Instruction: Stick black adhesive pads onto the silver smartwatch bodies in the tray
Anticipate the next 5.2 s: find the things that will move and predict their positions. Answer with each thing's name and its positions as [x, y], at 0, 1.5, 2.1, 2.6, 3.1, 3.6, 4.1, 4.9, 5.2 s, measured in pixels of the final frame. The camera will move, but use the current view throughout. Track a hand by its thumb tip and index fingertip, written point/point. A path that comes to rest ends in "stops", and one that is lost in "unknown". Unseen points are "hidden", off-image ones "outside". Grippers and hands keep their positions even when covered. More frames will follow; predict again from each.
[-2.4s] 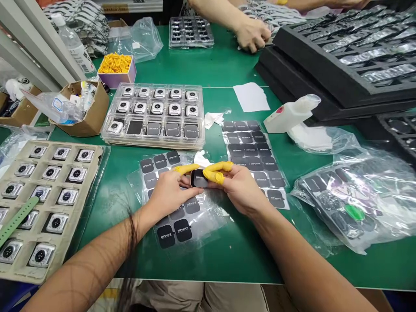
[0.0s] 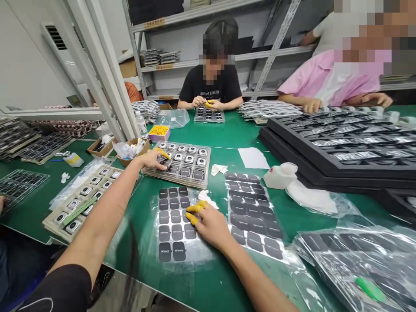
silver smartwatch body: hidden [193, 207] [194, 209] [188, 195] [191, 200] [190, 198] [190, 197] stops
black adhesive pad: [179, 251] [179, 251] [179, 251] [179, 251] [179, 251] [179, 251] [178, 232] [177, 224] [185, 216]
small white wiping cloth: [207, 198] [207, 198] [204, 195] [203, 203] [201, 211] [214, 195] stops
left hand: [166, 168]/[166, 157] [196, 219]/[194, 196] [198, 221]/[194, 215] [194, 208]/[191, 191] [194, 212]/[194, 196] [195, 209]/[194, 194] [194, 208]/[193, 195] [194, 204]/[192, 192] [194, 205]/[192, 192]
right hand: [189, 214]/[187, 213] [197, 205]/[193, 199] [205, 208]/[199, 208] [206, 197]/[204, 193] [192, 199]/[190, 198] [185, 248]/[187, 229] [190, 229]/[179, 225] [185, 219]/[173, 215] [185, 229]/[176, 232]

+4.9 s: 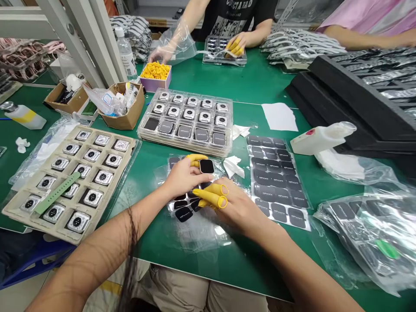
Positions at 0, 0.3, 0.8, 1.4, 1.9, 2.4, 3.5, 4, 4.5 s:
silver smartwatch body: [207, 166] [207, 166] [212, 175] [214, 178] [214, 178] [212, 174] [152, 123] stops
silver smartwatch body: [159, 108] [159, 108] [159, 108] [159, 108] [159, 108] [159, 108] [156, 106] [191, 135] [210, 177]
black adhesive pad: [196, 205] [206, 193] [220, 176] [218, 177] [217, 177] [212, 174] [152, 123] stops
left hand: [213, 178]/[207, 161] [214, 178]/[207, 161] [216, 186]/[213, 182] [216, 189]/[214, 185] [216, 188]/[211, 188] [218, 187]/[214, 170] [153, 112]/[157, 106] [194, 128]/[192, 124] [219, 194]/[213, 169]
right hand: [209, 200]/[194, 197] [212, 214]/[202, 220] [226, 176]/[227, 172] [222, 173]/[222, 171] [222, 172]/[221, 171] [230, 171]/[234, 155] [200, 192]/[195, 175] [236, 174]/[231, 161] [215, 178]/[210, 169]

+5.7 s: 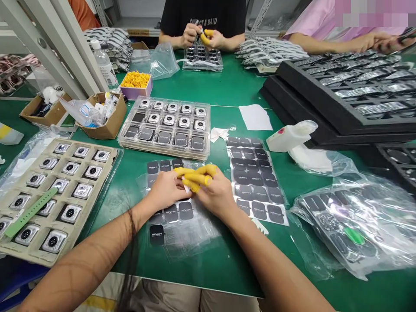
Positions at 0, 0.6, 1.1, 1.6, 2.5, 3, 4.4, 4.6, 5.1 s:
silver smartwatch body: [187, 183] [190, 176] [184, 173] [191, 177] [196, 178] [197, 182] [139, 115] stops
silver smartwatch body: [153, 118] [153, 118] [153, 118] [153, 118] [153, 118] [153, 118] [174, 137] [192, 178] [189, 175]
black adhesive pad: [157, 234] [157, 234] [156, 218] [202, 179] [197, 179] [196, 181] [139, 115] stops
small white wiping cloth: [188, 185] [218, 176] stops
left hand: [196, 194]/[196, 174] [197, 188]/[192, 169] [196, 185]/[191, 167] [199, 191]/[196, 170] [201, 191]/[199, 174] [199, 194]/[197, 174] [182, 137]/[173, 124] [199, 186]/[190, 171] [197, 189]/[191, 168]
right hand: [197, 180]/[193, 178] [185, 224]/[180, 206] [169, 219]/[162, 214] [206, 181]/[209, 171] [199, 177]/[202, 175] [195, 176]/[203, 164] [205, 174]/[195, 164] [201, 185]/[193, 177] [202, 214]/[198, 204]

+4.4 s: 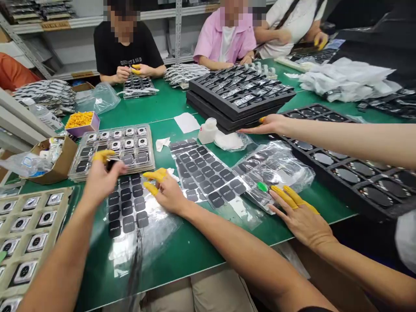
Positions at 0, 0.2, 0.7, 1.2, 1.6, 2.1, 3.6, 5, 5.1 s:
silver smartwatch body: [113, 165] [136, 192] [138, 189] [142, 195] [143, 187] [131, 184] [151, 194] [88, 152] [98, 152]
black adhesive pad: [142, 219] [142, 219] [142, 219] [142, 219] [142, 219] [141, 212] [147, 194] [88, 152] [98, 152]
small white wiping cloth: [172, 181] [172, 181] [172, 181] [147, 193] [166, 181] [173, 174] stops
left hand: [123, 162]/[115, 153] [144, 195]/[140, 186] [145, 199]/[141, 182] [152, 203]/[149, 186] [150, 198]/[145, 183] [140, 189]/[137, 181] [157, 204]/[156, 189] [106, 159]/[101, 145] [102, 160]/[101, 146]
right hand: [147, 184]/[139, 179] [147, 194]/[141, 190] [157, 218]/[155, 210] [149, 191]/[145, 190] [153, 184]/[153, 181] [147, 205]/[143, 201] [150, 192]/[155, 186] [138, 219]/[134, 204] [139, 218]/[135, 204]

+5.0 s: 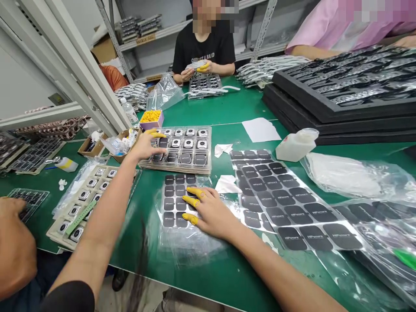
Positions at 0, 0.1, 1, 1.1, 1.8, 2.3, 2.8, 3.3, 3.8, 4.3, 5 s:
silver smartwatch body: [176, 143] [176, 143] [196, 192] [201, 196] [190, 183] [197, 196] [202, 195] [190, 182] [194, 184] [201, 190] [203, 194]
black adhesive pad: [181, 219] [181, 219] [181, 219] [181, 219] [181, 219] [181, 219] [181, 219] [181, 219] [184, 214] [212, 198] [201, 193]
small white wiping cloth: [227, 184] [227, 184] [227, 184] [227, 184] [227, 184] [200, 200] [213, 205] [219, 181] stops
left hand: [166, 152]/[164, 139] [162, 152]/[163, 138] [202, 192]/[204, 188] [207, 197]/[209, 195] [196, 186]/[194, 176] [199, 207]/[204, 188] [201, 209]/[204, 190] [194, 192]/[191, 176] [197, 195]/[197, 181] [203, 202]/[202, 181] [204, 203]/[205, 188]
right hand: [184, 216]/[182, 200] [185, 215]/[183, 200] [203, 195]/[198, 182] [203, 197]/[196, 189] [207, 198]/[208, 188] [203, 195]/[196, 192] [199, 195]/[197, 195] [186, 229]/[183, 210] [188, 210]/[184, 207] [212, 195]/[214, 191] [203, 191]/[208, 189]

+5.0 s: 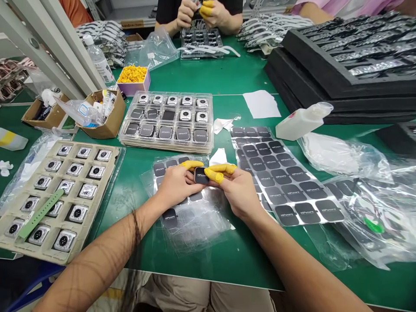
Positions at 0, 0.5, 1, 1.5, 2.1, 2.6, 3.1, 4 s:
silver smartwatch body: [201, 175] [202, 176] [200, 171] [200, 170] [199, 172] [182, 154] [174, 101] [175, 110]
silver smartwatch body: [185, 115] [185, 115] [185, 115] [185, 115] [185, 115] [185, 115] [185, 115] [190, 183]
black adhesive pad: [202, 175] [202, 176] [200, 171] [199, 170] [198, 172] [182, 154] [174, 101] [175, 110]
left hand: [204, 186]/[204, 169] [203, 186]/[204, 169] [203, 184]/[200, 164] [205, 185]/[199, 165] [207, 186]/[199, 165] [193, 165]/[179, 144] [179, 114]/[180, 105] [201, 195]/[198, 177]
right hand: [207, 173]/[209, 170] [206, 173]/[209, 170] [213, 176]/[211, 156] [209, 175]/[200, 159] [204, 175]/[195, 168] [192, 190]/[188, 170] [187, 193]/[183, 176] [201, 184]/[196, 183]

